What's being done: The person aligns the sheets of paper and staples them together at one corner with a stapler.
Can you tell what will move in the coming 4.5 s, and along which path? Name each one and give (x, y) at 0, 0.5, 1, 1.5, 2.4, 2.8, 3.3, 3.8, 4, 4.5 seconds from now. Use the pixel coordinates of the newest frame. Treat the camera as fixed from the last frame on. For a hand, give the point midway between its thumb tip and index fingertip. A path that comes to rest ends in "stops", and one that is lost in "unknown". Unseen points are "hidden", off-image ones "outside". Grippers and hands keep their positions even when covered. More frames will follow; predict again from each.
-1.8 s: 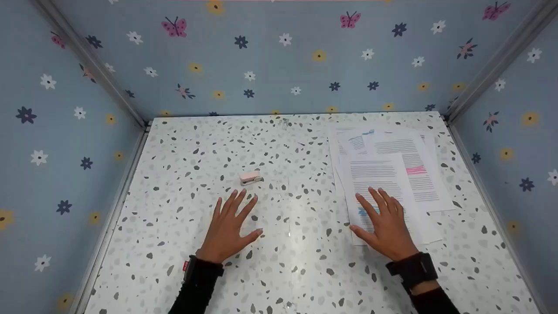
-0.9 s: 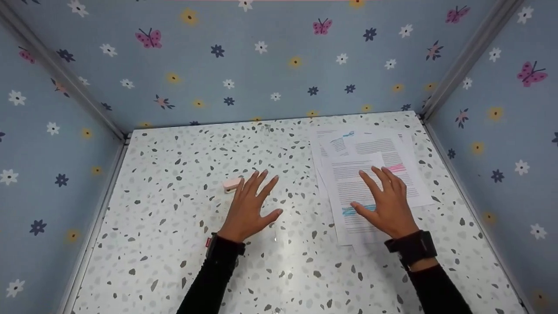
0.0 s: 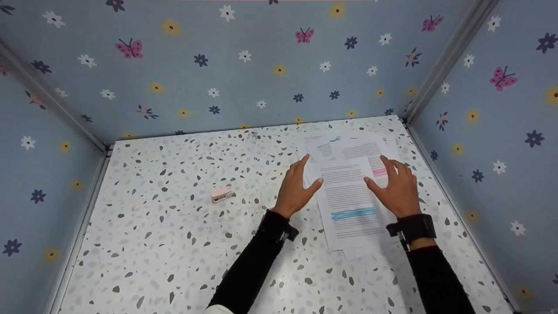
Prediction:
paper sheet with blue highlight: (350, 201) (350, 201) (350, 201) (349, 201) (342, 204) (341, 204) (338, 200) (324, 197) (316, 196) (293, 199)
left hand: (308, 164) (308, 163) (305, 173) (306, 174) (305, 181) (305, 187) (300, 185) (286, 182) (280, 183) (255, 184)
right hand: (367, 165) (375, 164) (377, 176) (377, 179) (365, 184) (362, 188) (361, 185) (349, 181) (341, 179) (320, 179)

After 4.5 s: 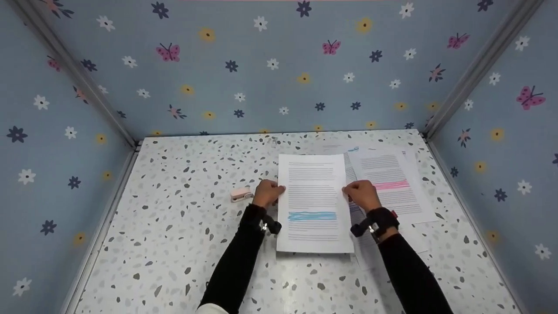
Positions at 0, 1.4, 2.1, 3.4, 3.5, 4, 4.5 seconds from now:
paper sheet with blue highlight: (312, 202) (286, 220) stops
left hand: (274, 187) (252, 204) (253, 204) (253, 205) (253, 205) (251, 202) (272, 172)
right hand: (338, 186) (313, 205) (313, 205) (313, 204) (313, 204) (312, 202) (348, 170)

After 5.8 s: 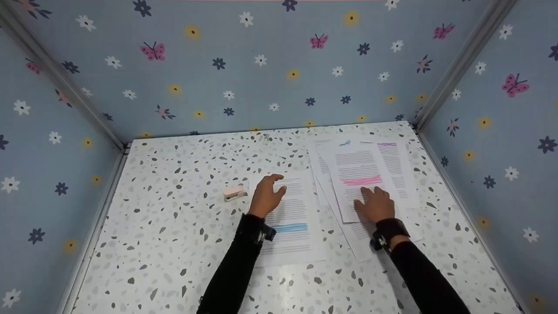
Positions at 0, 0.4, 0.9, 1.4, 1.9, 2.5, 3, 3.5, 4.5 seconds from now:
paper sheet with pink highlight: (362, 181) (353, 188) (354, 187) (354, 188) (354, 188) (353, 188) (352, 189) (355, 187) (325, 169)
left hand: (279, 178) (279, 180) (289, 177) (310, 178) (316, 181) (317, 187) (320, 186) (319, 188) (287, 174)
right hand: (353, 191) (346, 200) (347, 197) (366, 177) (377, 178) (378, 182) (376, 186) (378, 188) (350, 170)

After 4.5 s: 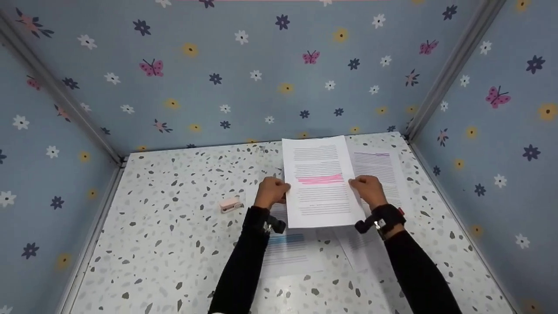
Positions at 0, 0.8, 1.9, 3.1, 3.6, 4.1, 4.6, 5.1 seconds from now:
paper sheet with pink highlight: (320, 180) (288, 191) (281, 218) (281, 225) stops
left hand: (283, 185) (250, 198) (244, 225) (242, 235) (241, 235) (242, 236) (241, 235) (238, 232)
right hand: (344, 180) (314, 190) (306, 215) (306, 224) stops

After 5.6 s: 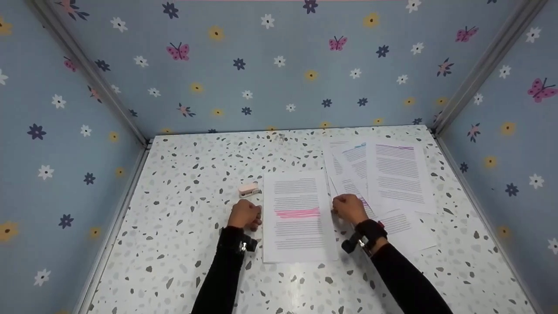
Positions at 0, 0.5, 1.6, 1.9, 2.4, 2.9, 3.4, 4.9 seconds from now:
paper sheet with purple-highlighted top line: (398, 175) (398, 175) (398, 175) (400, 174) (396, 175) (373, 181) (369, 188) (367, 189)
left hand: (253, 207) (255, 206) (261, 183) (263, 185) (262, 186) (265, 185) (280, 181) (333, 190)
right hand: (327, 198) (324, 198) (358, 165) (379, 162) (377, 176) (358, 189) (356, 199) (393, 181)

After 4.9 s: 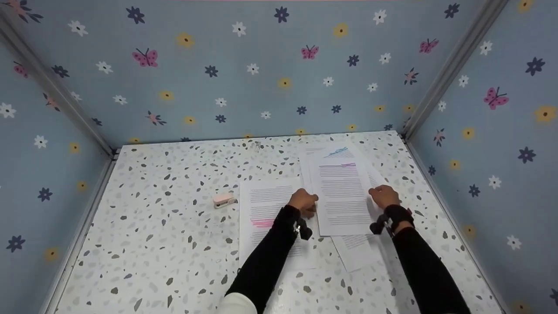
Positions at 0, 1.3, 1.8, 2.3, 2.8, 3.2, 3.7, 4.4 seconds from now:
paper sheet with purple-highlighted top line: (342, 195) (341, 188) (329, 180) (302, 181) (279, 192) (274, 205) (275, 217) (274, 224)
left hand: (309, 197) (306, 190) (291, 182) (266, 185) (242, 195) (237, 209) (235, 221) (236, 228)
right hand: (367, 187) (366, 187) (349, 177) (324, 178) (307, 188) (303, 198) (302, 210) (300, 216)

